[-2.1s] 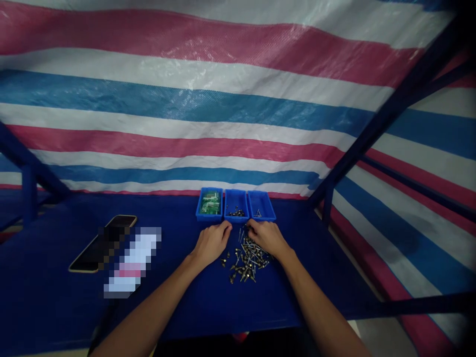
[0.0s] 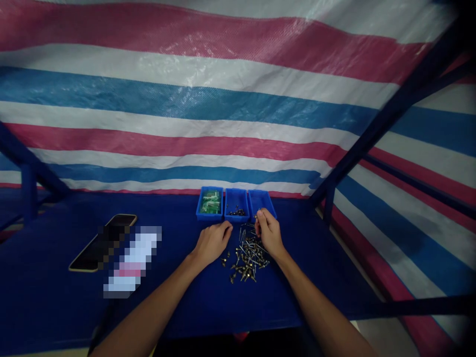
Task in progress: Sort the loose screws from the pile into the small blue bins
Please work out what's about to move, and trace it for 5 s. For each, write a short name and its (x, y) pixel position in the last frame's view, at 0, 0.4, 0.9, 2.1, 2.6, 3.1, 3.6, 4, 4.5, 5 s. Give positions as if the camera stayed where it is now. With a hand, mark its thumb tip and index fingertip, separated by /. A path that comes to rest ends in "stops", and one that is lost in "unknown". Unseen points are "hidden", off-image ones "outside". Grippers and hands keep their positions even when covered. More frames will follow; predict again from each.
short metal screw: (257, 217) (255, 217) (260, 216) (260, 223) (256, 222) (247, 215) hidden hidden hidden hidden
left hand: (231, 228)/(231, 230) (231, 228)/(231, 230) (232, 228)/(232, 230) (231, 228)/(231, 231) (231, 228)/(231, 230) (232, 228)/(232, 229) (232, 228)/(232, 229) (232, 229)/(232, 230) (232, 251)/(235, 249) (233, 242)/(238, 242)
right hand: (259, 212)/(257, 223) (256, 212)/(253, 217) (260, 213)/(260, 217) (259, 218)/(262, 226) (257, 227)/(258, 224) (248, 218)/(248, 217) (251, 215)/(250, 215) stops

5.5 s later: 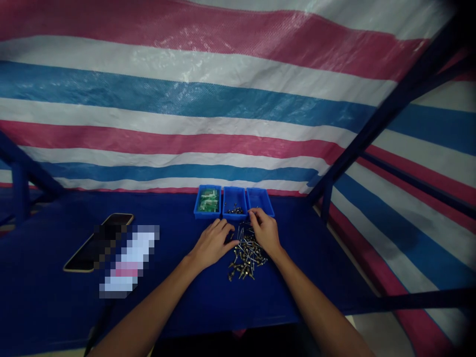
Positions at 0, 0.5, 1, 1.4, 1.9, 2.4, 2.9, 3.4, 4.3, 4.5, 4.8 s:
short metal screw: hidden hidden (230, 217) (227, 215) (226, 221) (230, 223) (233, 229) (228, 228) (226, 213) hidden hidden
left hand: (238, 240)/(234, 233) (233, 227)/(234, 225) (232, 218)/(234, 216) (227, 214)/(228, 221) (229, 215)/(221, 231) (232, 222)/(232, 224) (234, 229)/(232, 231) (234, 223)/(227, 235) (225, 217)/(225, 214) (223, 215)/(223, 212) (221, 214)/(223, 211)

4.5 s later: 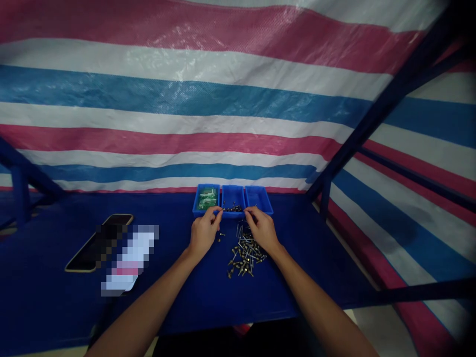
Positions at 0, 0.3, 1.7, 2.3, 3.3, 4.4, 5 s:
short metal screw: (222, 235) (222, 235) hidden (229, 217) (221, 219) (220, 210) hidden
left hand: (221, 213)/(222, 210) (220, 213)/(221, 210) (232, 229)/(232, 228) (229, 217)/(234, 215) (226, 212)/(217, 228) (219, 210)/(220, 210) (232, 232)/(229, 229)

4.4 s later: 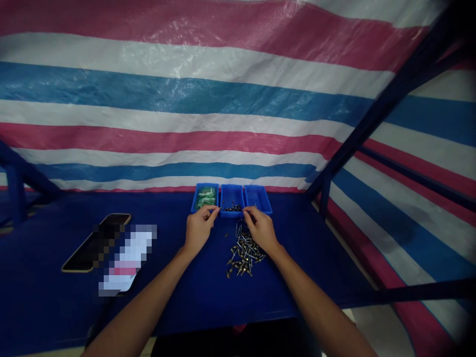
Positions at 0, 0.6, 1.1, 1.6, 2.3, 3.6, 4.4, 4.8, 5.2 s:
short metal screw: hidden hidden hidden hidden (226, 219) (228, 225) (221, 229) (227, 224) (230, 224)
left hand: (218, 210)/(219, 210) (231, 232)/(228, 228) (232, 232)/(230, 230) (230, 227)/(232, 228) (229, 215)/(228, 222) (228, 224)/(229, 225) (227, 215)/(218, 232) (231, 221)/(230, 227) (230, 224)/(231, 221)

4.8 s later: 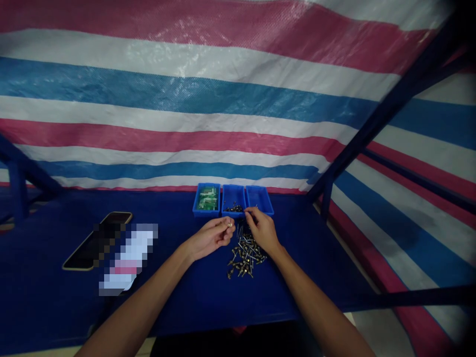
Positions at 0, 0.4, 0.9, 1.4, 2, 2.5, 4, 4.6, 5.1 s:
short metal screw: (229, 224) (232, 224) (229, 217) (223, 210) hidden hidden hidden hidden hidden
short metal screw: hidden hidden hidden hidden hidden hidden (239, 224) (241, 214) (244, 213)
left hand: (233, 222)/(232, 227) (232, 224)/(233, 222) (229, 216)/(229, 216) (224, 213)/(226, 210) (234, 229)/(240, 227) (227, 228)/(231, 230) (228, 228)/(232, 229) stops
right hand: (248, 214)/(244, 211) (248, 214)/(244, 211) (248, 214)/(244, 211) (247, 214)/(243, 211) (247, 217)/(245, 219) (246, 232)/(247, 231) (242, 224)/(241, 224) (244, 214)/(242, 213) (246, 212)/(245, 212)

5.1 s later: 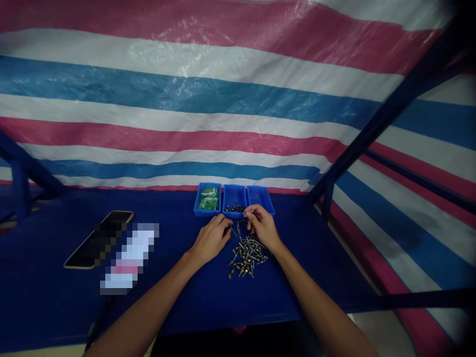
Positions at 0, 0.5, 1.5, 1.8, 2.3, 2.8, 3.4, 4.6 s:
short metal screw: (245, 213) (247, 213) (250, 213) (255, 215) (256, 215) (251, 212) stops
right hand: (247, 212)/(246, 212) (249, 210)/(248, 211) (251, 211)/(249, 212) (255, 208)/(254, 218) (255, 206)/(257, 219) (251, 213)/(250, 213) stops

